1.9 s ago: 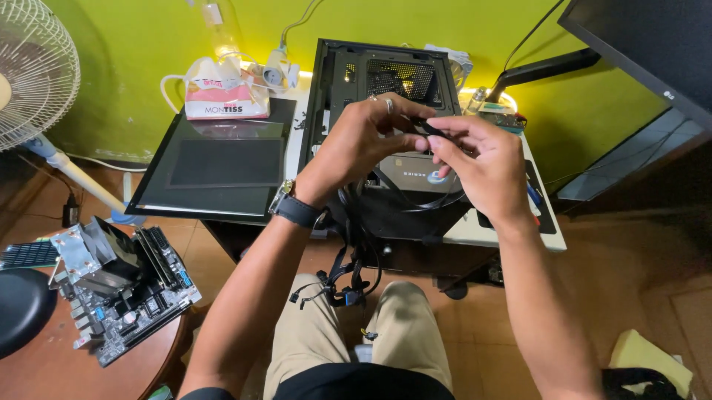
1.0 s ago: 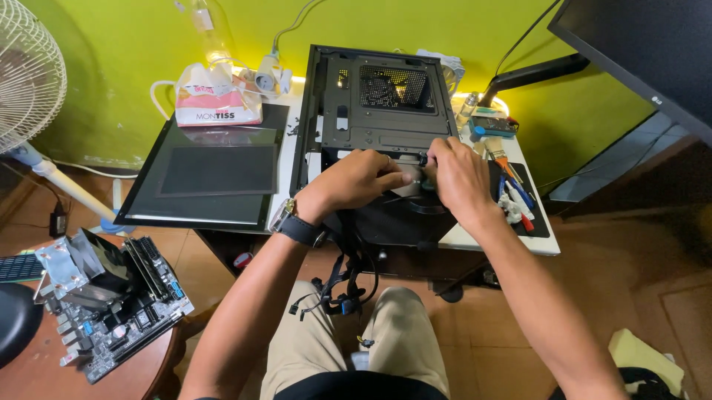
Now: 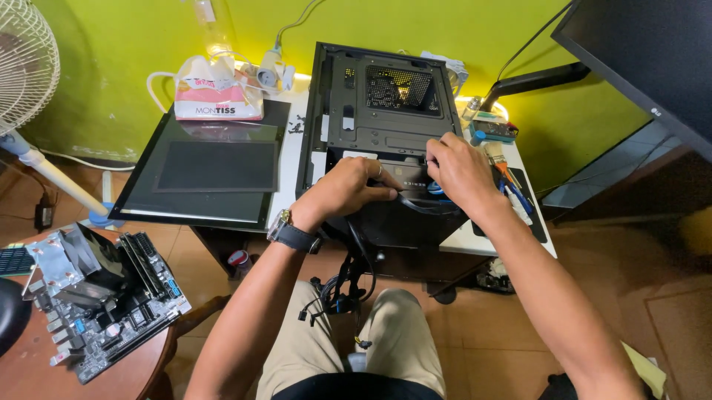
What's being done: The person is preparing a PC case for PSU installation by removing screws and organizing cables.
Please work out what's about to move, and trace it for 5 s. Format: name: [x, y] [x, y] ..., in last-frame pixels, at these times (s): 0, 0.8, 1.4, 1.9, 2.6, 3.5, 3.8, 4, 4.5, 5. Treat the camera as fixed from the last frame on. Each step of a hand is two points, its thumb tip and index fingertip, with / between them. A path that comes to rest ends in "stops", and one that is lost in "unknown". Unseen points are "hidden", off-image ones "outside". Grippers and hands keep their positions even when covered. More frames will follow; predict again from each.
left hand: [399, 193]/[400, 186] [396, 192]/[400, 185] [397, 192]/[399, 186] [395, 188]/[399, 182] [396, 187]/[400, 181] [399, 189]/[399, 182] [400, 185]/[400, 179] [395, 178]/[395, 174] [383, 174]/[386, 170] [408, 172]/[405, 164]
right hand: [431, 160]/[435, 163] [425, 162]/[422, 156] [429, 163]/[430, 166] [428, 165]/[428, 160] [434, 169]/[430, 159] [429, 170]/[423, 166] [432, 166]/[441, 155] [435, 177]/[449, 166] [436, 179]/[424, 164] [426, 167]/[422, 147]

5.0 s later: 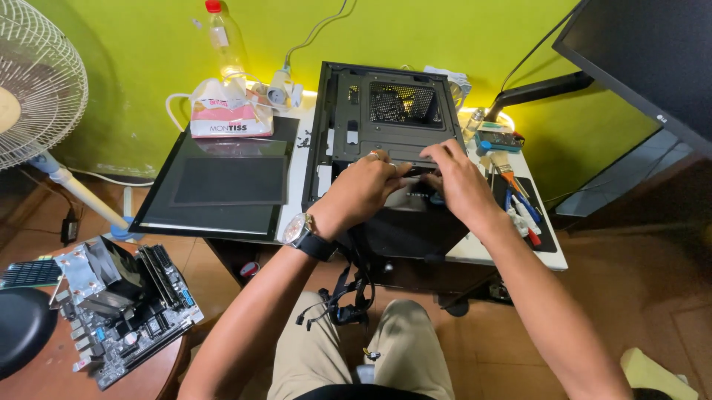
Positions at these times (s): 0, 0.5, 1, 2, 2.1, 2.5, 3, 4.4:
black power supply cable bundle: [358, 251] [353, 245] [352, 239] [352, 239] [353, 241] [354, 242] [360, 243] [358, 228]
left hand: [409, 182]/[407, 175] [392, 168]/[392, 162] [377, 176]/[382, 174] [391, 182]/[394, 179] [389, 182]/[395, 179] [370, 187]/[381, 186] [351, 234]/[362, 220] [368, 188]/[380, 171]
right hand: [429, 177]/[424, 158] [423, 175]/[427, 169] [427, 179]/[426, 175] [417, 171]/[413, 174] [414, 170]/[411, 173] [410, 174]/[408, 174] [376, 252]/[377, 234] [437, 175]/[438, 168]

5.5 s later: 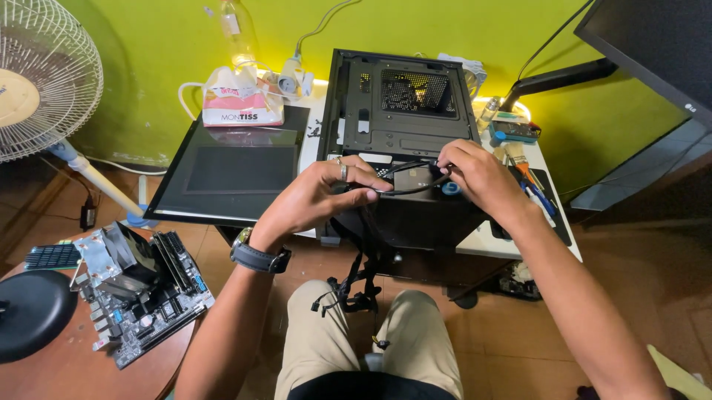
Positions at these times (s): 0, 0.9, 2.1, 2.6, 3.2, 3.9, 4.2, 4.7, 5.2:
black power supply cable bundle: [367, 220] [345, 222] [380, 210] [383, 207] [388, 207] [381, 206] [381, 212] [407, 322] [407, 322]
left hand: [378, 196]/[392, 189] [360, 186]/[374, 169] [355, 169]/[368, 159] [363, 169]/[367, 168] [359, 172]/[371, 164] [374, 168]/[367, 156] [372, 173]/[368, 156] [473, 120]/[435, 120] [494, 130]/[444, 138]
right hand: [445, 169]/[445, 171] [384, 165]/[386, 161] [445, 184]/[441, 175] [440, 185]/[435, 179] [484, 156]/[485, 147] [483, 164]/[478, 167] [486, 166]/[477, 169] [487, 251]/[467, 251] [464, 250]/[419, 256]

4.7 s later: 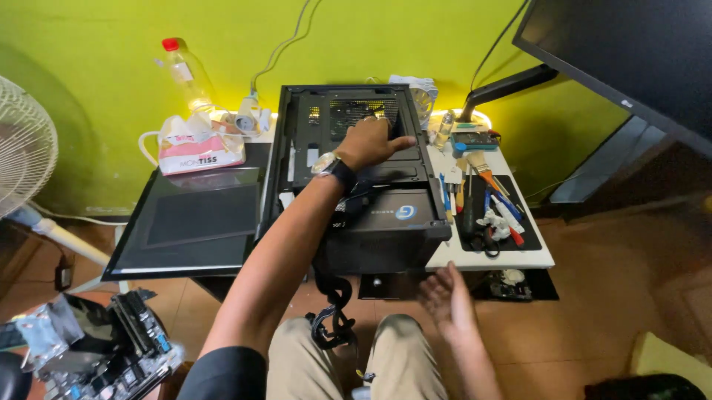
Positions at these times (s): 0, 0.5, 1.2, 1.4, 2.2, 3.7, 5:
black PC case: [352, 178] [352, 178] [357, 210] [344, 214] [386, 195] [360, 195] [364, 208]
left hand: [417, 140]/[383, 144] [440, 148]/[395, 160] [452, 181]/[422, 197] [443, 176]/[408, 193] [372, 117]/[355, 164] [264, 171]/[272, 175] [283, 219]/[282, 222]
right hand: [453, 267]/[437, 268] [429, 269]/[392, 278] [435, 312]/[396, 300] [453, 322]/[409, 295] [460, 295]/[430, 283] [464, 219]/[464, 233] [454, 244]/[453, 251]

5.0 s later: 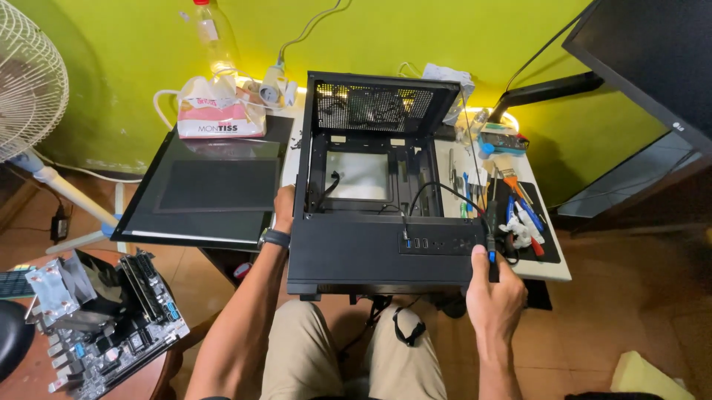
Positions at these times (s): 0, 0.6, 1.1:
black PC case: [387, 200] [388, 215] [389, 189]
left hand: [295, 199]/[294, 202] [307, 196]/[296, 212] [307, 177]/[306, 182]
right hand: [482, 251]/[477, 257] [491, 258]/[476, 271] [478, 215]/[481, 210]

